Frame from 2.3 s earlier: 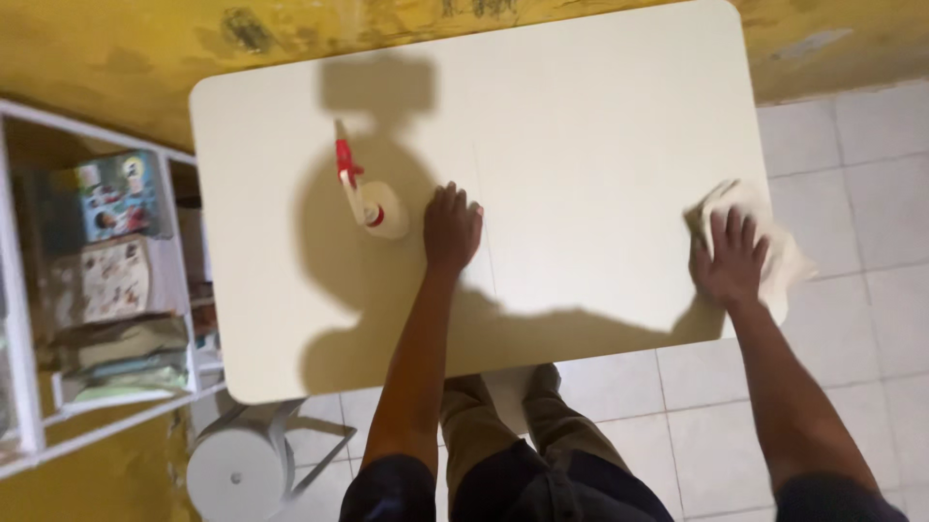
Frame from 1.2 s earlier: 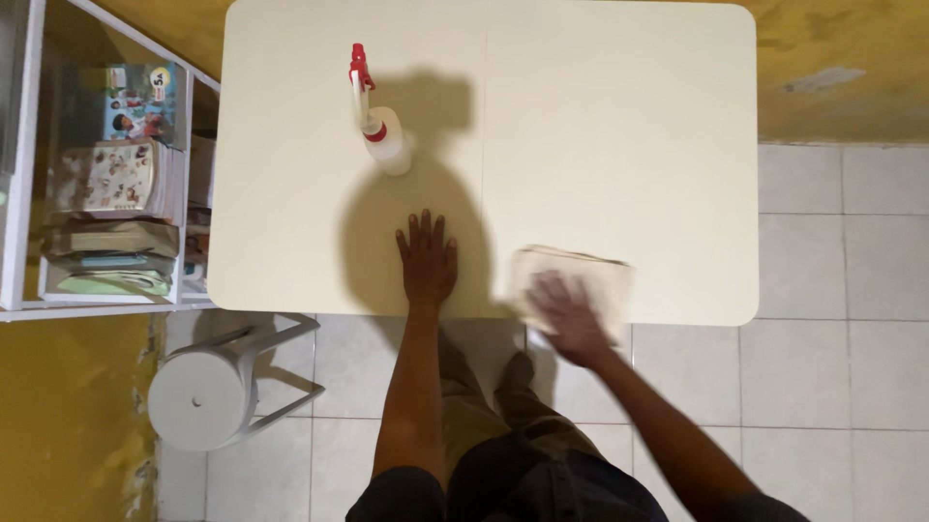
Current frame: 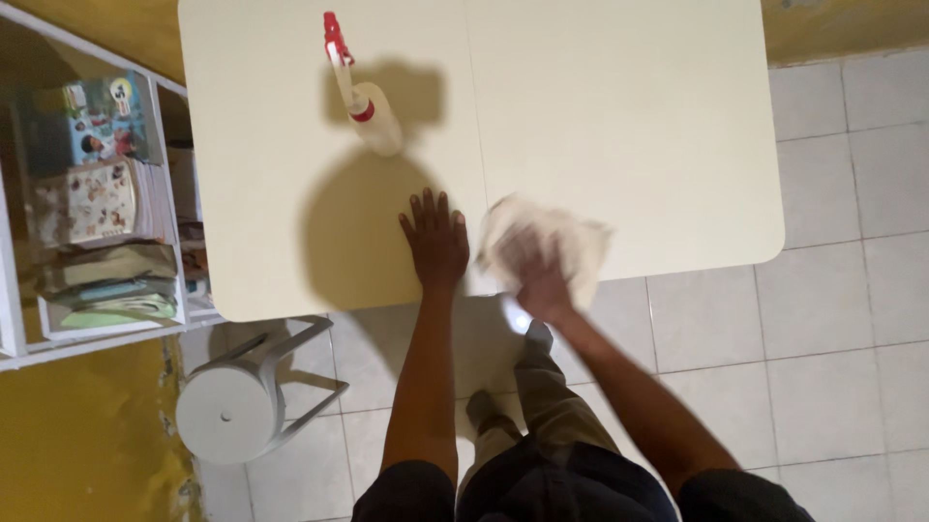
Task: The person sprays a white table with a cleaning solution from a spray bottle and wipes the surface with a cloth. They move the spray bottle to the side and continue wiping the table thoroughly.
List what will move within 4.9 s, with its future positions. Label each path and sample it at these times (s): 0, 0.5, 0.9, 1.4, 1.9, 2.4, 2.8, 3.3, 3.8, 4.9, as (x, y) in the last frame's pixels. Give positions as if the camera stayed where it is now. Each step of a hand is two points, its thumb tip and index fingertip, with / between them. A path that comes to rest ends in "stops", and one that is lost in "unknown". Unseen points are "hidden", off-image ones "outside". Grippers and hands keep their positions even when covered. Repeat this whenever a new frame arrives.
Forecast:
cream cleaning cloth: (544, 249) (714, 174) (691, 230) (556, 229) (647, 150) (723, 183) (539, 215) (635, 137) (706, 133) (524, 146)
left hand: (460, 219)/(441, 196) (461, 218)/(440, 193) (460, 216)/(440, 192) (456, 211)/(436, 187) (452, 212)/(432, 187) (454, 208)/(434, 183) (453, 209)/(433, 184) (454, 210)/(433, 185) (452, 207)/(433, 181) (456, 203)/(435, 175)
right hand: (519, 275)/(514, 244) (647, 178)/(674, 157) (656, 245)/(625, 227) (519, 282)/(508, 240) (599, 162)/(618, 130) (670, 193)/(692, 151) (503, 257)/(498, 219) (590, 154)/(614, 117) (654, 156)/(671, 118) (477, 183)/(472, 144)

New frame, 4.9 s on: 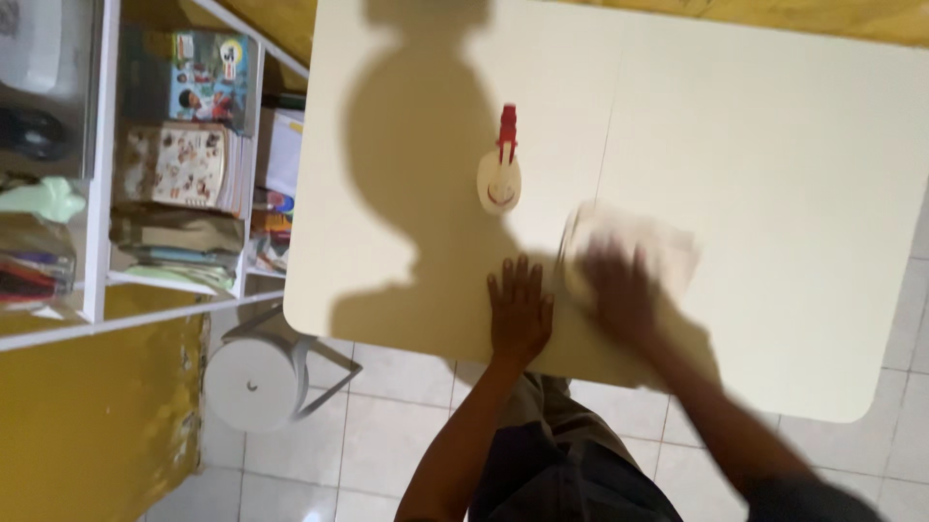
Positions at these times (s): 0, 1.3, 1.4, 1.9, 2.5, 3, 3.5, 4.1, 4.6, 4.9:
cream cleaning cloth: (631, 258) (764, 180) (705, 247) (806, 288) (829, 315) (784, 369) (621, 274) (649, 211) (828, 297) (604, 319)
left hand: (550, 300)/(536, 266) (569, 326)/(534, 273) (570, 325)/(531, 272) (559, 313)/(517, 270) (560, 312)/(517, 270) (549, 295)/(524, 264) (544, 296)/(524, 262) (542, 300)/(523, 266) (537, 302)/(523, 269) (533, 303)/(530, 273)
right hand: (572, 279)/(577, 238) (696, 209)/(715, 170) (655, 276)/(664, 242) (748, 285)/(779, 257) (769, 310)/(801, 283) (714, 374)/(730, 334) (572, 318)/(575, 275) (604, 224)/(635, 190) (766, 277)/(810, 260) (561, 336)/(582, 298)

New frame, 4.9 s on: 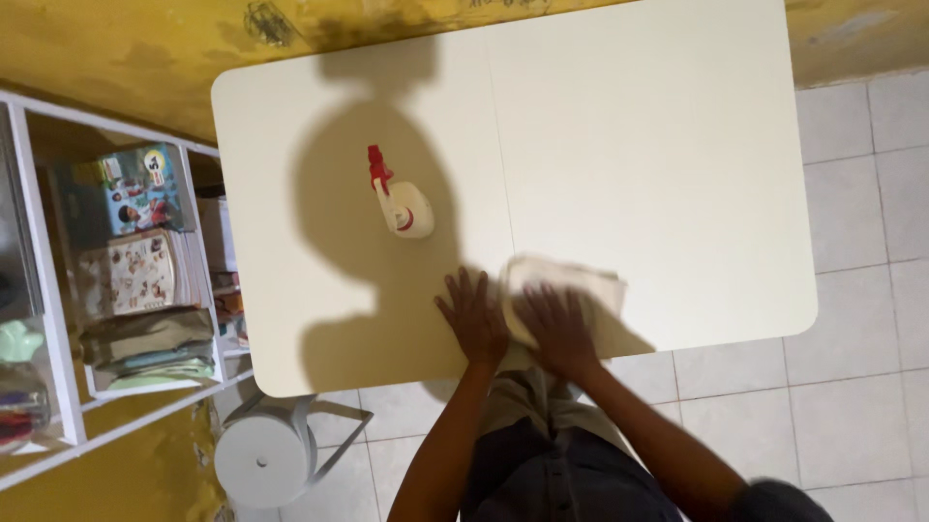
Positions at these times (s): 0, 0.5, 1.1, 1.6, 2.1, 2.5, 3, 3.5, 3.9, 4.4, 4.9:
cream cleaning cloth: (563, 297) (691, 239) (762, 271) (755, 328) (595, 304) (684, 173) (741, 218) (633, 196) (617, 73) (733, 54) (666, 75)
left hand: (491, 300)/(482, 274) (487, 300)/(479, 279) (485, 298)/(476, 279) (488, 297)/(477, 276) (490, 293)/(476, 269) (488, 291)/(471, 268) (495, 272)/(476, 246) (494, 191)/(482, 166) stops
right hand: (530, 323)/(538, 283) (643, 246)/(661, 212) (708, 259)/(738, 232) (701, 323)/(727, 299) (545, 328)/(543, 292) (629, 192)/(654, 160) (692, 226)/(720, 193) (596, 222)/(600, 186) (573, 89)/(598, 53) (682, 60)/(716, 31) (617, 89)/(640, 60)

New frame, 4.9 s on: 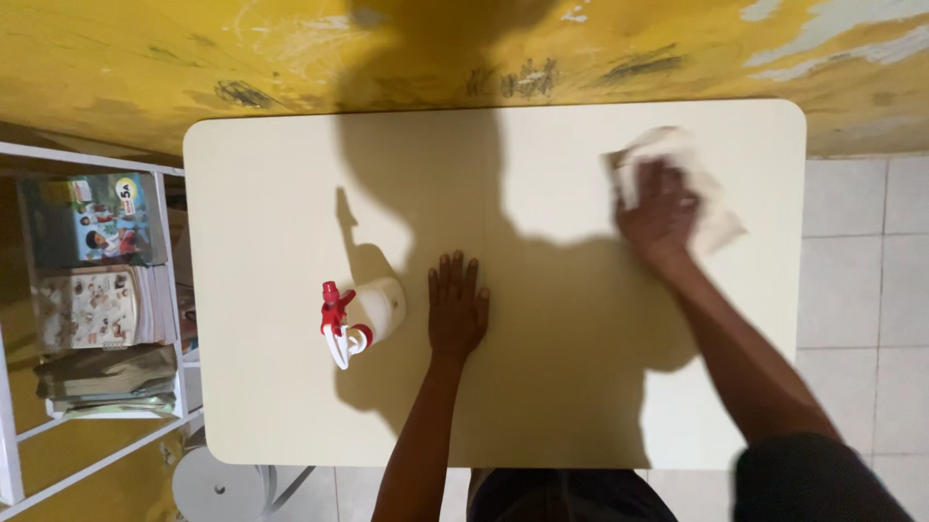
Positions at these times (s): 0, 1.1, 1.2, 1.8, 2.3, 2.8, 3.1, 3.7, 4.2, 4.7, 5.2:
cream cleaning cloth: (674, 188) (690, 164) (781, 165) (525, 192) (695, 164) (784, 255) (614, 195) (684, 180) (738, 290) (569, 262) (541, 196)
right hand: (621, 194)/(648, 164) (637, 149)/(682, 121) (738, 143)/(781, 126) (480, 222)/(487, 182) (647, 154)/(681, 126) (718, 249)/(756, 216) (567, 220)/(577, 184) (618, 186)/(639, 152) (680, 272)/(706, 237) (527, 291)/(527, 248) (497, 233)/(497, 194)

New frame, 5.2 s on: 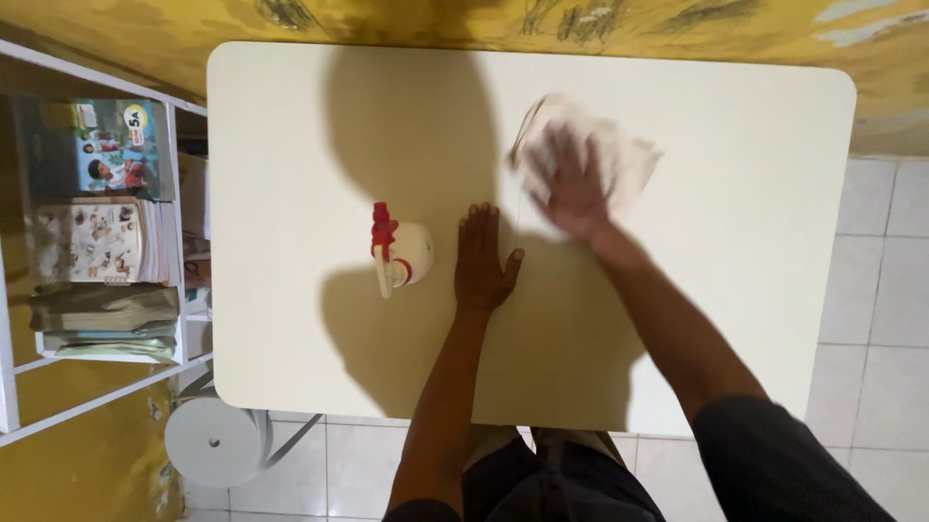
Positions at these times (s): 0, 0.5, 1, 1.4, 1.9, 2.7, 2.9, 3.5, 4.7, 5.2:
cream cleaning cloth: (584, 157) (593, 139) (839, 125) (714, 287) (863, 139) (853, 218) (822, 128) (835, 196) (744, 217) (576, 156)
right hand: (533, 193)/(537, 152) (545, 177)/(542, 135) (768, 146)/(791, 101) (657, 304)/(679, 267) (793, 149)/(834, 114) (802, 209)/(842, 185) (750, 127)/(789, 97) (774, 173)/(819, 157) (680, 221)/(713, 185) (525, 195)/(530, 149)

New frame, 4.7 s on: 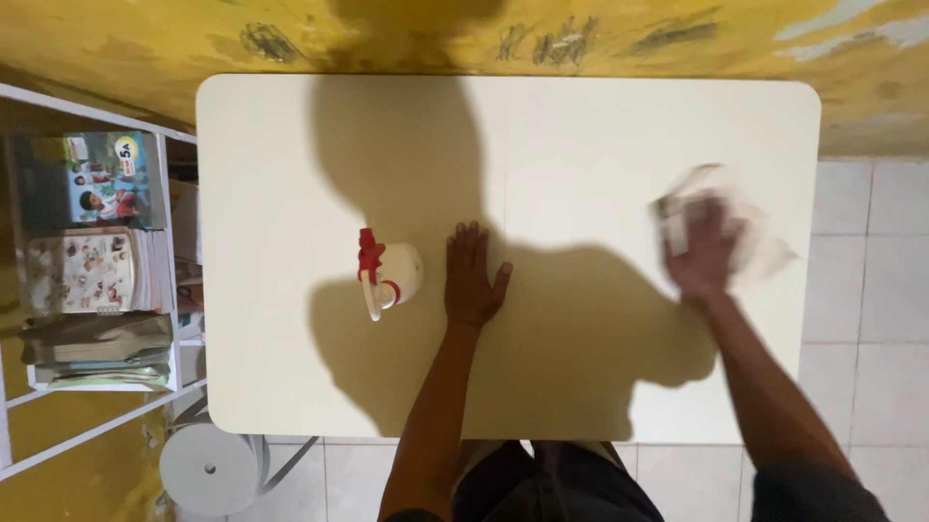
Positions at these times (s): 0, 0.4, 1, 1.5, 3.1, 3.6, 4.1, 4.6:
cream cleaning cloth: (721, 228) (558, 175) (638, 172) (747, 287) (591, 353) (733, 376) (741, 448) (623, 429)
left hand: (507, 263)/(482, 229) (506, 265)/(481, 227) (500, 261)/(479, 225) (500, 264)/(493, 249) (474, 373)/(462, 341) stops
right hand: (662, 233)/(690, 197) (511, 214)/(514, 170) (581, 192)/(603, 152) (696, 278)/(732, 255) (572, 370)/(571, 335) (668, 361)/(698, 336) (683, 427)/(714, 399) (581, 436)/(594, 399)

